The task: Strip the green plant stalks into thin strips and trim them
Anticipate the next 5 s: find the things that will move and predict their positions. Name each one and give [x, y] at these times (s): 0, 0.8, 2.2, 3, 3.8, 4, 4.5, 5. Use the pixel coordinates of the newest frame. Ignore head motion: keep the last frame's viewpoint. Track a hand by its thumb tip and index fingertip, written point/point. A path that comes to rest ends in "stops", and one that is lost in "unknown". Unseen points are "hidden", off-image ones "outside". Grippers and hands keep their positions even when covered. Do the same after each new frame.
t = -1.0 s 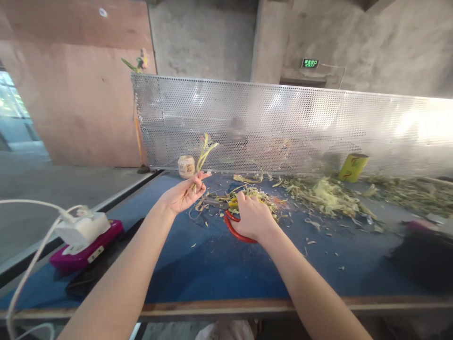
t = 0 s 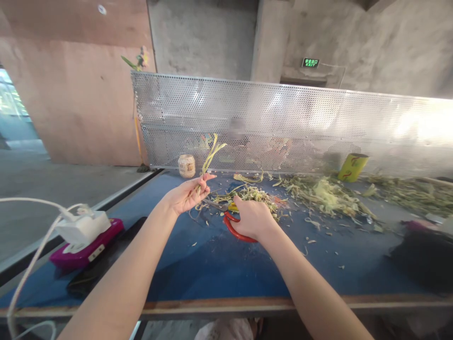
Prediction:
green plant stalk bunch: [207, 161] [209, 162] [211, 162] [211, 162] [216, 165] [216, 165] [216, 165] [213, 163]
right hand: [229, 217]/[235, 206] [228, 217]/[235, 203] [228, 218]/[237, 208] [228, 218]/[236, 208] [224, 222]/[237, 208] [224, 221]/[236, 207] [227, 221]/[235, 208] [222, 226]/[236, 209]

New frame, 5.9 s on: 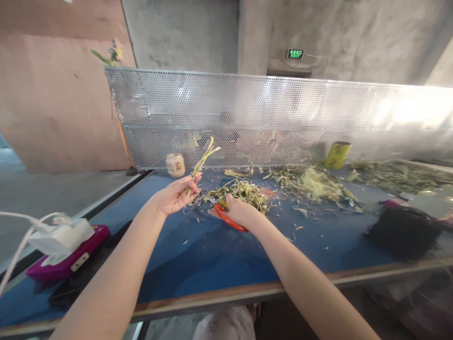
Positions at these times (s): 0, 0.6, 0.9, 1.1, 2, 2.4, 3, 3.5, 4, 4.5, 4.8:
green plant stalk bunch: [200, 162] [199, 166] [200, 166] [199, 166] [194, 158] [197, 156] [190, 151] [194, 160] [197, 158] [189, 155] [189, 154]
right hand: [209, 212]/[226, 207] [207, 208]/[224, 204] [208, 205]/[225, 202] [208, 204]/[225, 202] [208, 201]/[222, 202] [205, 206]/[221, 203] [216, 203]/[230, 193] [215, 202]/[228, 194] [214, 205]/[227, 195] stops

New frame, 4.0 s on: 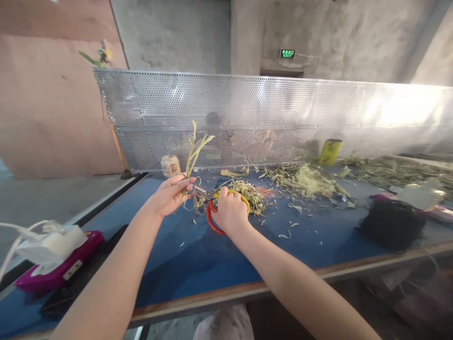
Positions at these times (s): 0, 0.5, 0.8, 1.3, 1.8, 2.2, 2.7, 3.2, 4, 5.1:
green plant stalk bunch: [190, 160] [183, 157] [182, 156] [180, 153] [188, 156] [183, 152] [186, 153] [184, 153] [188, 153] [182, 151]
scissors with red and yellow handles: [212, 201] [210, 203] [211, 200] [212, 200] [215, 196] [214, 200] [209, 201] [210, 200] [220, 195] [229, 213]
left hand: [190, 183]/[193, 175] [183, 180]/[189, 168] [183, 179]/[188, 169] [182, 178]/[188, 167] [190, 180]/[193, 174] [186, 179]/[186, 173] [189, 177]/[184, 168] [187, 178]/[188, 166] [193, 181]/[194, 168] [190, 182]/[193, 168]
right hand: [209, 207]/[222, 196] [207, 207]/[223, 195] [206, 205]/[224, 196] [204, 204]/[222, 198] [205, 201]/[226, 195] [205, 206]/[226, 195] [200, 204]/[215, 204] [201, 203]/[217, 203] [210, 198]/[233, 193] [227, 215]/[240, 203]

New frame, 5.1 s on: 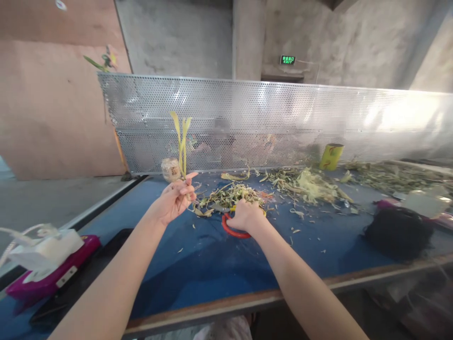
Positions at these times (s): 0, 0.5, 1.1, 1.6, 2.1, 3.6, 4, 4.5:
green plant stalk bunch: [183, 154] [207, 168] [204, 171] [201, 173] [192, 176] [179, 175] [169, 174] [158, 166]
thin gray tie strip: hidden hidden hidden hidden hidden [197, 206] [192, 189] [188, 174]
left hand: [190, 185]/[194, 171] [200, 198]/[208, 184] [200, 201]/[209, 185] [191, 199]/[198, 185] [186, 195]/[183, 182] [180, 191]/[171, 187] [173, 189]/[166, 184] [161, 183]/[147, 176]
right hand: [227, 220]/[240, 207] [213, 206]/[210, 209] [208, 213]/[204, 215] [237, 191]/[237, 194] [231, 198]/[229, 201] [194, 205]/[192, 206] [190, 187]/[191, 186] [185, 171]/[182, 171]

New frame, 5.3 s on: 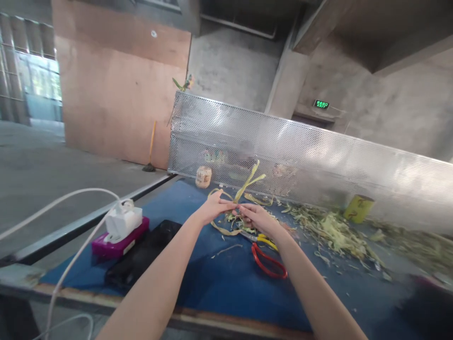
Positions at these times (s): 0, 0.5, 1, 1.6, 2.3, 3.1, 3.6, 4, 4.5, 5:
green plant stalk bunch: [244, 187] [259, 206] [260, 206] [267, 205] [268, 207] [279, 201] [280, 204] [275, 206] stops
thin gray tie strip: [227, 248] [227, 248] [227, 248] [227, 248] [227, 248] [225, 247] [251, 209] [251, 211] [245, 204] hidden
left hand: [239, 205]/[226, 190] [247, 223]/[235, 200] [247, 220]/[233, 197] [246, 217]/[244, 184] [248, 212]/[237, 181] [241, 247]/[239, 204] [253, 208]/[231, 177] [252, 210]/[229, 181] [249, 205]/[228, 182] [248, 210]/[239, 196]
right hand: [240, 209]/[234, 212] [246, 222]/[238, 216] [246, 216]/[244, 215] [252, 209]/[251, 210] [250, 211]/[247, 209] [262, 204]/[262, 207] [260, 205]/[258, 207] [257, 208]/[254, 210] [256, 207]/[255, 210] [260, 208]/[257, 210]

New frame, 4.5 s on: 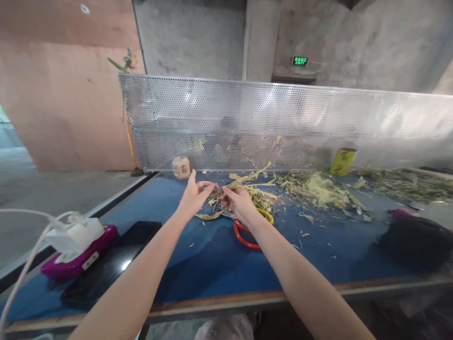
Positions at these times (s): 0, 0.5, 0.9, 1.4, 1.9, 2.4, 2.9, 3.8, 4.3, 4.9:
left hand: [217, 187]/[194, 168] [217, 193]/[210, 180] [214, 193]/[207, 180] [217, 195]/[206, 178] [218, 192]/[204, 173] [220, 195]/[204, 165] [222, 200]/[209, 163] [218, 190]/[210, 177] [224, 194]/[212, 169] [223, 196]/[227, 181]
right hand: [222, 187]/[224, 190] [224, 188]/[225, 191] [225, 185]/[225, 188] [222, 189]/[225, 196] [223, 186]/[226, 192] [225, 186]/[228, 192] [227, 184]/[228, 188] [223, 187]/[225, 193] [232, 178]/[233, 184] [225, 185]/[228, 193]

